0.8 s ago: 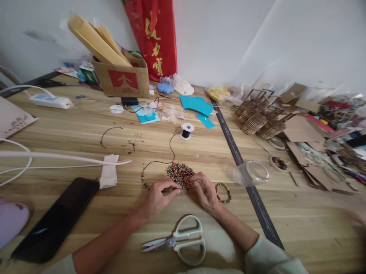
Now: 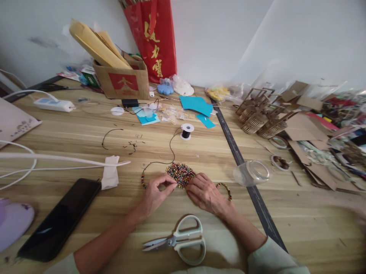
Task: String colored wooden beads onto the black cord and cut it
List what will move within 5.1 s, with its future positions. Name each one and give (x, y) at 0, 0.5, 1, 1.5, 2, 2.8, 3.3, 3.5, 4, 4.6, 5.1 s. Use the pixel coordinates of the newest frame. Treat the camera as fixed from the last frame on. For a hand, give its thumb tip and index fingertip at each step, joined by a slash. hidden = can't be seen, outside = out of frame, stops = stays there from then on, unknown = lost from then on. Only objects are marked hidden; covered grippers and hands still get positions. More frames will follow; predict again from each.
left hand: (176, 184)/(175, 187) (176, 184)/(175, 187) (176, 184)/(177, 188) (176, 186)/(178, 188) (177, 190)/(179, 194) (178, 190)/(179, 195) (179, 190)/(179, 195) (179, 190)/(180, 195) (178, 191)/(182, 193) (178, 190)/(180, 194) (176, 185)/(180, 187)

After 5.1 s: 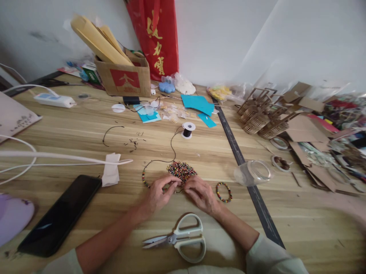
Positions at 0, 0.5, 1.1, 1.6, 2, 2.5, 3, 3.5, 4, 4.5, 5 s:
left hand: (177, 183)/(181, 185) (182, 192)/(183, 193) (178, 189)/(179, 193) (180, 191)/(181, 197) (180, 189)/(182, 194) (181, 188)/(182, 192) stops
right hand: (187, 191)/(184, 192) (186, 193)/(183, 193) (196, 185)/(194, 188) (193, 186)/(192, 190) (190, 188)/(188, 189) (188, 191)/(186, 190) stops

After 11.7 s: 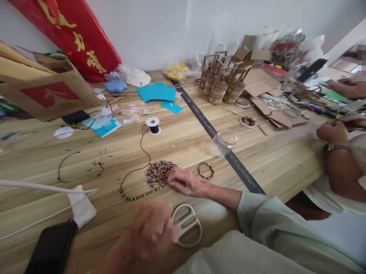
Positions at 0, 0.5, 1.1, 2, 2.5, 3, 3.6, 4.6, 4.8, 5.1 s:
black cord strung with colored beads: (137, 197) (130, 200) (126, 202) (127, 202) (127, 202) (127, 203) (128, 203) stops
left hand: (164, 215)/(165, 198) (169, 185)/(169, 187) (162, 186)/(164, 190) (163, 188)/(166, 191) (163, 187)/(166, 189) (163, 188)/(166, 190) (164, 189)/(167, 190) stops
right hand: (170, 184)/(169, 186) (170, 185)/(169, 186) (176, 174)/(174, 174) (175, 179)/(170, 179) (173, 180)/(171, 182) (169, 186)/(169, 186) (169, 188)/(169, 186) stops

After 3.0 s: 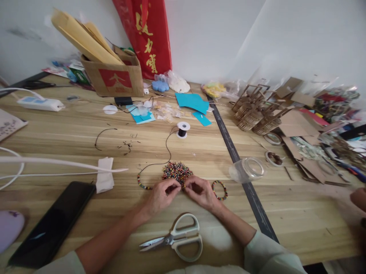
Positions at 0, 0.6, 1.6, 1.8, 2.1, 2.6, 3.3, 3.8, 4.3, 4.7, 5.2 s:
black cord strung with colored beads: (144, 187) (145, 188) (146, 188) (146, 187) (146, 187) (146, 187) (146, 188) (147, 187) (149, 188) (158, 191) (156, 191)
left hand: (179, 188)/(181, 191) (179, 189)/(181, 191) (180, 191)/(181, 194) (180, 190)/(181, 193) (180, 190)/(182, 193) (180, 190)/(182, 193) (175, 180)/(179, 181) (182, 192)/(184, 194) (184, 197)/(188, 200) (152, 172)/(154, 169) (141, 171)/(142, 175)
right hand: (185, 188)/(184, 189) (185, 190)/(184, 189) (185, 191)/(184, 189) (185, 191)/(183, 190) (185, 191)/(184, 190) (186, 191)/(186, 191) (190, 190)/(190, 192) (189, 193)/(187, 190) (180, 199)/(180, 203) stops

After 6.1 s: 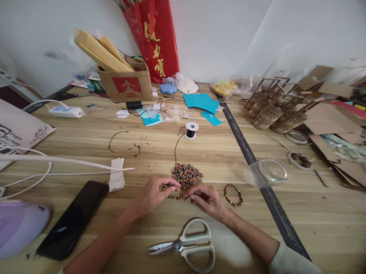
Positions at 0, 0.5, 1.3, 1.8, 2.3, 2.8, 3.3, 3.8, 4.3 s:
black cord strung with colored beads: (173, 197) (170, 194) (175, 201) (181, 195) (180, 198) (179, 197) (179, 200) (174, 201) (173, 201)
left hand: (176, 187)/(181, 190) (166, 176)/(172, 169) (177, 189)/(182, 185) (177, 195)/(187, 182) (174, 196)/(185, 185) (183, 196)/(183, 195) (182, 197)/(182, 207) (176, 187)/(184, 189) (174, 185)/(183, 190)
right hand: (190, 198)/(187, 197) (192, 190)/(189, 192) (184, 198)/(183, 194) (181, 189)/(181, 190) (186, 194)/(186, 192) (187, 189)/(187, 189) stops

